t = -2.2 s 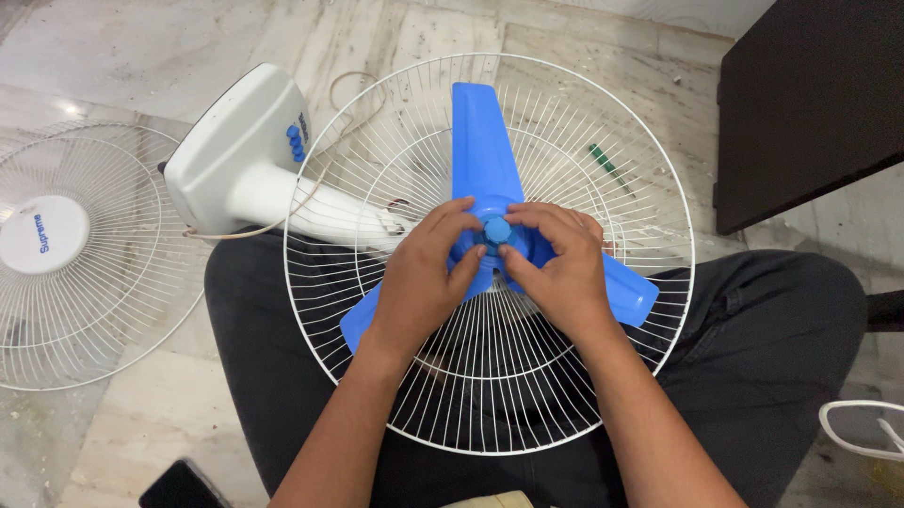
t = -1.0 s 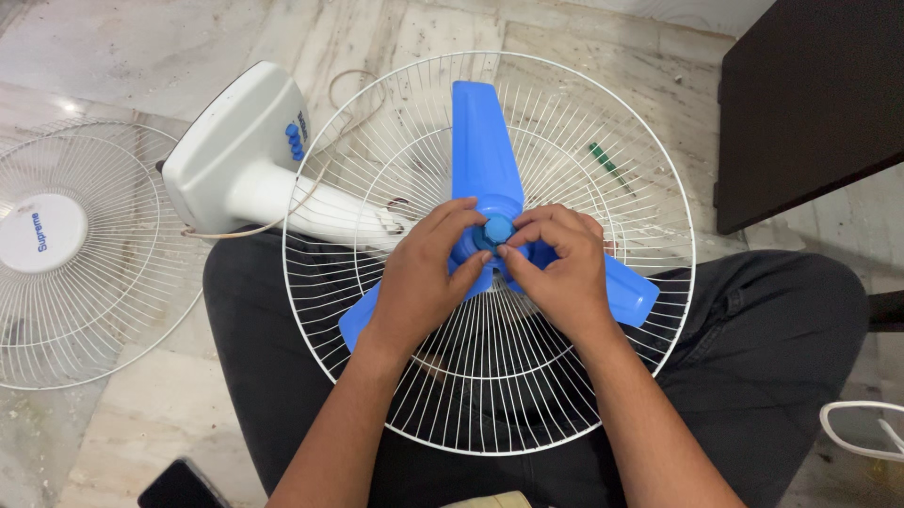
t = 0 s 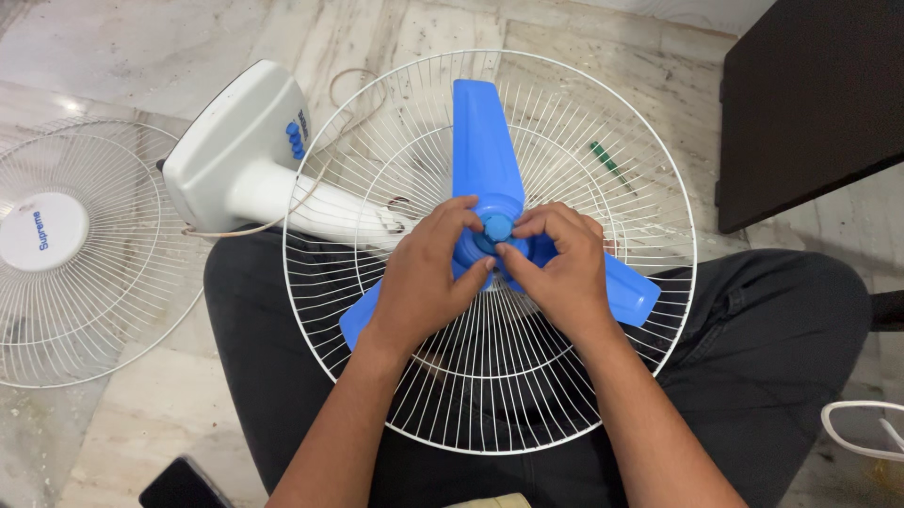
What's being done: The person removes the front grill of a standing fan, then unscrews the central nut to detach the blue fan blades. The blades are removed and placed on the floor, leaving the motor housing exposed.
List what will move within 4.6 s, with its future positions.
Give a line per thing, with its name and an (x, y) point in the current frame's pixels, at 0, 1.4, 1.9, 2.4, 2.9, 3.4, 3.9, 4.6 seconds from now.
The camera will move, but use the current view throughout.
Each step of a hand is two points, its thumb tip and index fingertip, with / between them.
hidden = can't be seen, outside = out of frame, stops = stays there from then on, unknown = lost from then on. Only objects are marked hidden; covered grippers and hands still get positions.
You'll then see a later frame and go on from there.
right hand: (502, 250)/(517, 238) (499, 253)/(507, 219) (505, 250)/(511, 226) (514, 245)/(512, 222) (509, 252)/(511, 213) (517, 245)/(517, 228) (520, 243)/(515, 225) (520, 241)/(520, 230)

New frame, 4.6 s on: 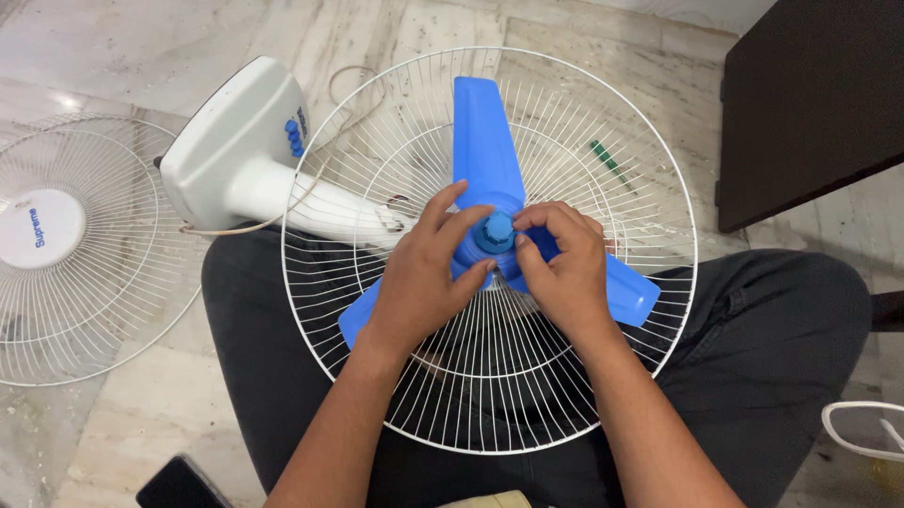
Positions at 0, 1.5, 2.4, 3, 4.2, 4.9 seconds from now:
right hand: (520, 239)/(520, 228) (519, 241)/(510, 220) (520, 238)/(511, 217) (519, 237)/(513, 220) (509, 246)/(516, 230) (500, 248)/(511, 224)

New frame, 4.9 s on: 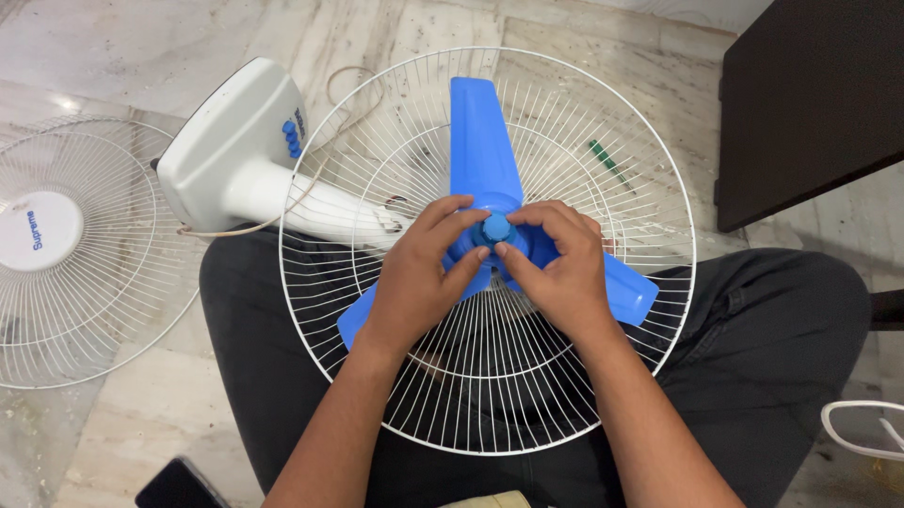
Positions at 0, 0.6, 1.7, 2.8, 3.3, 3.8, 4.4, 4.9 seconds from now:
right hand: (502, 247)/(512, 222) (517, 240)/(517, 232) (489, 262)/(480, 244) (499, 253)/(516, 225) (519, 245)/(523, 244) (509, 250)/(510, 222) (497, 254)/(506, 216) (495, 253)/(514, 226)

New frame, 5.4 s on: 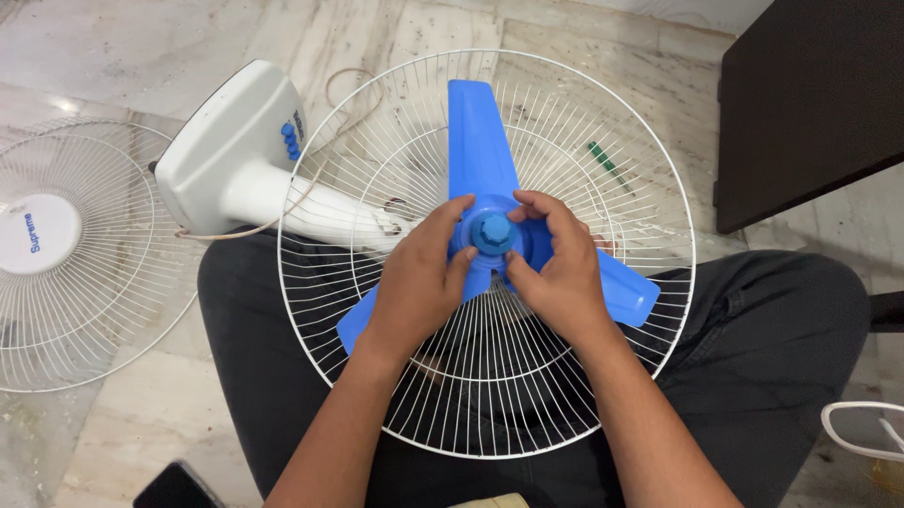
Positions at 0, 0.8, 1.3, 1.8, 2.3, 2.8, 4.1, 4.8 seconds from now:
left hand: (474, 251)/(467, 197) (488, 258)/(480, 214) (490, 264)/(475, 195) (485, 263)/(470, 199) (483, 258)/(473, 215) (489, 266)/(477, 220) (484, 255)/(476, 219) (488, 262)/(479, 219)
right hand: (510, 256)/(519, 195) (505, 260)/(519, 194) (502, 265)/(518, 196) (498, 264)/(521, 204) (501, 264)/(524, 195) (510, 262)/(526, 198) (504, 252)/(517, 229) (507, 254)/(514, 225)

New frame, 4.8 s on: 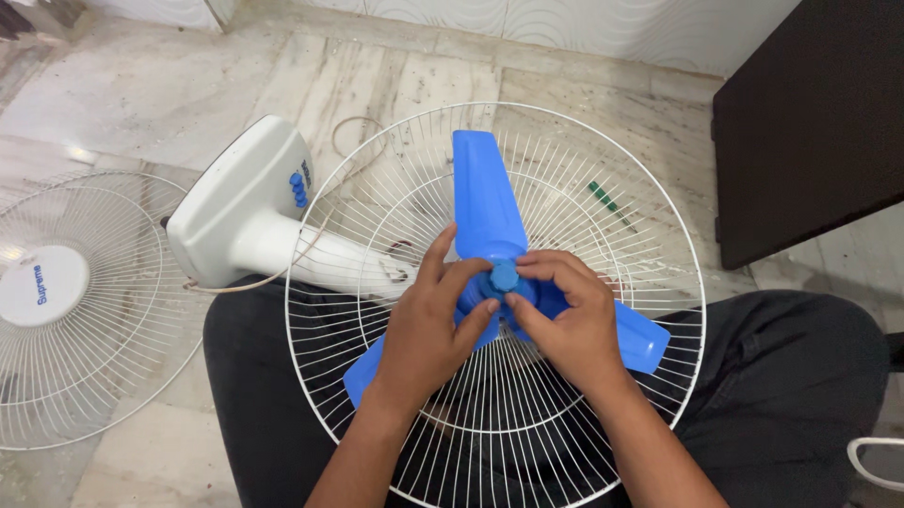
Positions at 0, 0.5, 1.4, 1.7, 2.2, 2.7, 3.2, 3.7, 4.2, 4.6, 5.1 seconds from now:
left hand: (495, 308)/(485, 266) (492, 303)/(477, 272) (491, 297)/(487, 263) (493, 303)/(484, 260) (488, 289)/(486, 266) (498, 292)/(490, 262) (490, 282)/(488, 251) (495, 288)/(497, 253) (486, 292)/(483, 269) (508, 310)/(495, 261) (493, 294)/(487, 262)
right hand: (514, 299)/(519, 270) (512, 297)/(524, 281) (527, 288)/(524, 273) (528, 285)/(529, 276) (528, 288)/(523, 267) (530, 282)/(524, 260) (526, 286)/(534, 277) (527, 290)/(533, 263) (535, 285)/(537, 274) (531, 291)/(532, 265) (512, 307)/(526, 249)

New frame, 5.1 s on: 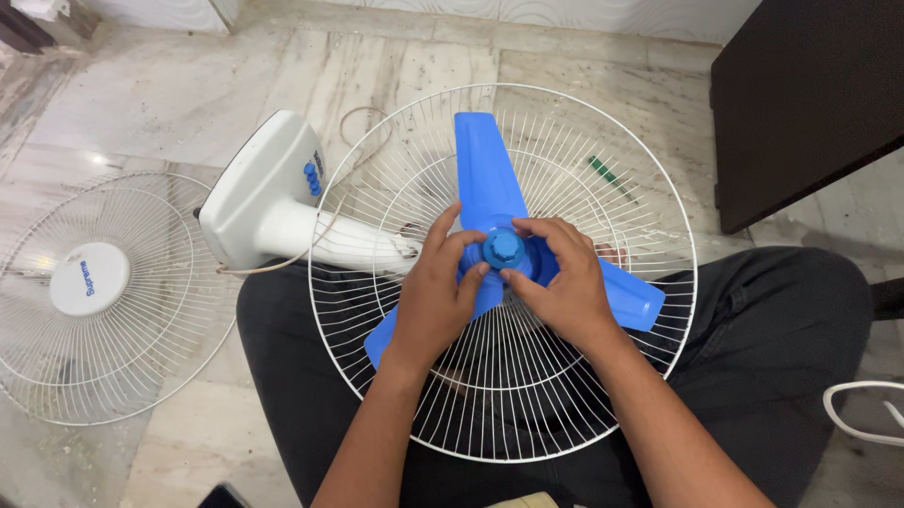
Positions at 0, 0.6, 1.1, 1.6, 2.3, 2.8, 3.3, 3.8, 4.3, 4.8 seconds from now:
left hand: (486, 266)/(479, 236) (494, 277)/(478, 238) (497, 281)/(477, 238) (499, 278)/(473, 237) (494, 277)/(479, 229) stops
right hand: (504, 278)/(514, 222) (507, 281)/(513, 219) (511, 278)/(510, 235) (516, 264)/(520, 258) (504, 276)/(495, 263) (494, 282)/(488, 245) (502, 271)/(513, 236) (499, 282)/(509, 265) (492, 289)/(490, 250) (501, 271)/(514, 238)

